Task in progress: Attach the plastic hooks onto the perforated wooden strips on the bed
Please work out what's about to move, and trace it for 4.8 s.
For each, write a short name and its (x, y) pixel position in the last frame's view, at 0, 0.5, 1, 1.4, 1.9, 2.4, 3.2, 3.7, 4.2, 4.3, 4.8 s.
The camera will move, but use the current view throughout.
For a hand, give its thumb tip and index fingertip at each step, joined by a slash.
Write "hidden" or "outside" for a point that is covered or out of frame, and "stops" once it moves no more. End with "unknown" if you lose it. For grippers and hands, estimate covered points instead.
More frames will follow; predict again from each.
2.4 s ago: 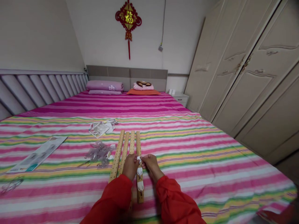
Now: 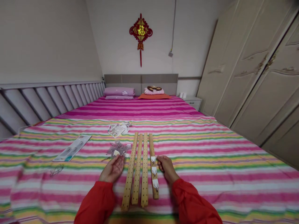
white plastic hook: (116, 154) (118, 159) (113, 162) (116, 161) (130, 158) (154, 146) (154, 146) (153, 146) stops
left hand: (119, 157)/(118, 155) (124, 162)/(122, 160) (123, 164)/(120, 162) (125, 163)/(124, 162) (134, 161)/(137, 159) (151, 148)/(149, 146) (152, 153)/(153, 149) (151, 153)/(154, 151) (150, 153)/(153, 152) stops
right hand: (157, 155)/(159, 161) (130, 164)/(129, 163) (128, 162)/(129, 158) (128, 159)/(128, 156) (136, 156)/(136, 155) (156, 146)/(156, 147) (153, 148)/(155, 149) (153, 149)/(155, 150) stops

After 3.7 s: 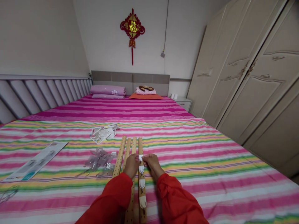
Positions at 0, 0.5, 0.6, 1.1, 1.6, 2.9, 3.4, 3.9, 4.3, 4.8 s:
perforated wooden strip with white hooks: (142, 174) (142, 174) (142, 174) (142, 175) (142, 176) (145, 185) stops
white plastic hook: (141, 158) (141, 159) (141, 159) (142, 160) (143, 173) stops
white plastic hook: hidden hidden hidden hidden hidden hidden (104, 145) (129, 157) (143, 158) (143, 157)
right hand: (142, 157)/(144, 158) (142, 157)/(144, 159) (142, 157)/(144, 159) (142, 158)/(145, 160) (144, 161)/(143, 164) (150, 166)/(149, 175) (149, 167)/(149, 175) (151, 166)/(150, 171) (147, 158)/(147, 159) (145, 156)/(146, 158)

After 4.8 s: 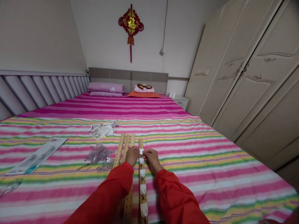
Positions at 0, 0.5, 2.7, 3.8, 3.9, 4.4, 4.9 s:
perforated wooden strip with white hooks: (143, 178) (143, 178) (143, 177) (144, 182) (144, 183) (143, 183) (142, 169)
white plastic hook: hidden hidden hidden hidden hidden (106, 151) (126, 153)
left hand: (140, 151)/(141, 150) (139, 151)/(141, 150) (138, 156)/(142, 149) (106, 158)/(108, 158) (106, 158)/(109, 159) (107, 152)/(108, 154) (125, 157)/(127, 157)
right hand: (143, 151)/(144, 152) (143, 151)/(144, 152) (146, 152)/(145, 158) (147, 159)/(146, 167) (147, 159)/(146, 167) (147, 159)/(146, 167) (146, 159)/(145, 160)

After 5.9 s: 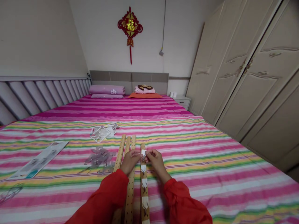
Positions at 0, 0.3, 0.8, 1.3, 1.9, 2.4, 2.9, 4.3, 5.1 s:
perforated wooden strip with white hooks: (144, 185) (144, 185) (144, 185) (144, 185) (144, 172) (145, 184) (144, 185) (148, 190) (209, 169)
white plastic hook: (143, 153) (143, 146) (143, 147) (143, 148) (142, 148) (142, 151) (195, 140) stops
left hand: (145, 156)/(141, 154) (144, 147)/(142, 144) (142, 148)/(143, 147) (141, 150)/(143, 148) (141, 151)/(144, 149) (140, 152)/(144, 149) (131, 164)/(134, 161) (104, 186)/(107, 183) (104, 186)/(107, 183)
right hand: (145, 151)/(147, 153) (145, 144)/(146, 144) (144, 146)/(144, 146) (144, 147)/(144, 146) (144, 148)/(141, 147) (144, 150)/(141, 149) unknown

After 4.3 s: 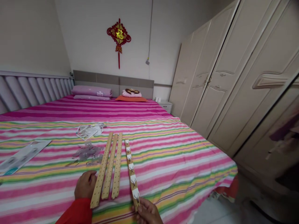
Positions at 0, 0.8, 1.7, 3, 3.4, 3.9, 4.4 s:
perforated wooden strip with white hooks: (132, 170) (176, 151) stops
perforated wooden strip: (118, 163) (118, 163) (117, 164) (128, 167) stops
clear plastic hook: hidden hidden hidden (95, 159) (93, 160) (115, 170) (128, 190)
left hand: (93, 174)/(96, 173) (93, 175)/(95, 173) (92, 177)/(96, 176) (98, 162)/(97, 163) (94, 162)/(93, 164) (112, 177)/(109, 183) (124, 193)/(119, 197)
right hand: (139, 207)/(135, 199) (184, 170)/(182, 168) (116, 192)/(114, 200) (138, 190)/(132, 203) (138, 194)/(132, 197) (139, 188)/(139, 187) (137, 189)/(132, 185)

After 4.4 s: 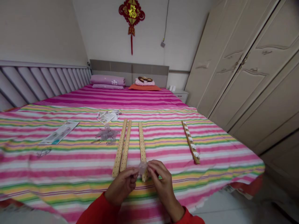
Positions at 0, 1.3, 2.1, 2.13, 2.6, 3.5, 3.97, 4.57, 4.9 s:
left hand: (139, 170)/(134, 172) (142, 168)/(142, 170) (145, 162)/(147, 169) (145, 162)/(147, 169) (145, 162)/(148, 169) (147, 161)/(143, 170) (146, 160)/(144, 171) (142, 158)/(144, 171) (144, 160)/(142, 170)
right hand: (151, 168)/(146, 164) (150, 169)/(151, 171) (149, 170)/(150, 171) (148, 170)/(150, 171) (148, 169)/(149, 171) (147, 169)/(148, 173) (146, 170)/(145, 178) (147, 168)/(144, 178) (146, 167)/(144, 175)

